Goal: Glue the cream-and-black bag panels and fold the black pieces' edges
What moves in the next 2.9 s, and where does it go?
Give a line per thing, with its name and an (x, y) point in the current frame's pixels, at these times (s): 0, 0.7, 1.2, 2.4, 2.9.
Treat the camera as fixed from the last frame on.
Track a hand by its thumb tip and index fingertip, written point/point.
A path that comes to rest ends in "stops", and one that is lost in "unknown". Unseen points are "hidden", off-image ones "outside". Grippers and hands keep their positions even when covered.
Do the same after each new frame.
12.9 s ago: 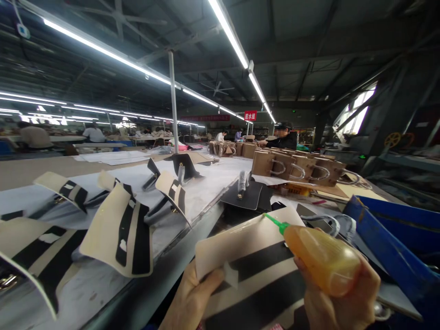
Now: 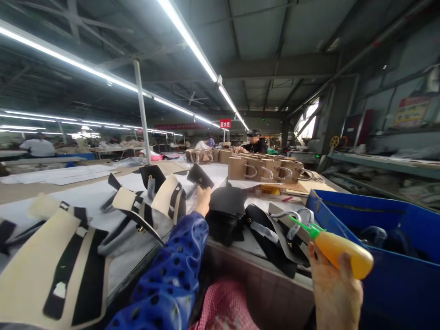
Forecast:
amber glue bottle with green nozzle: (342, 253) (363, 262) (298, 245) (241, 250) (275, 272)
cream-and-black bag panel with handle: (269, 238) (270, 247) (239, 259) hidden (211, 293)
right hand: (340, 248)/(342, 245) (365, 258)/(357, 249) (312, 246)/(292, 233) (248, 252)/(243, 241) (259, 286)/(270, 249)

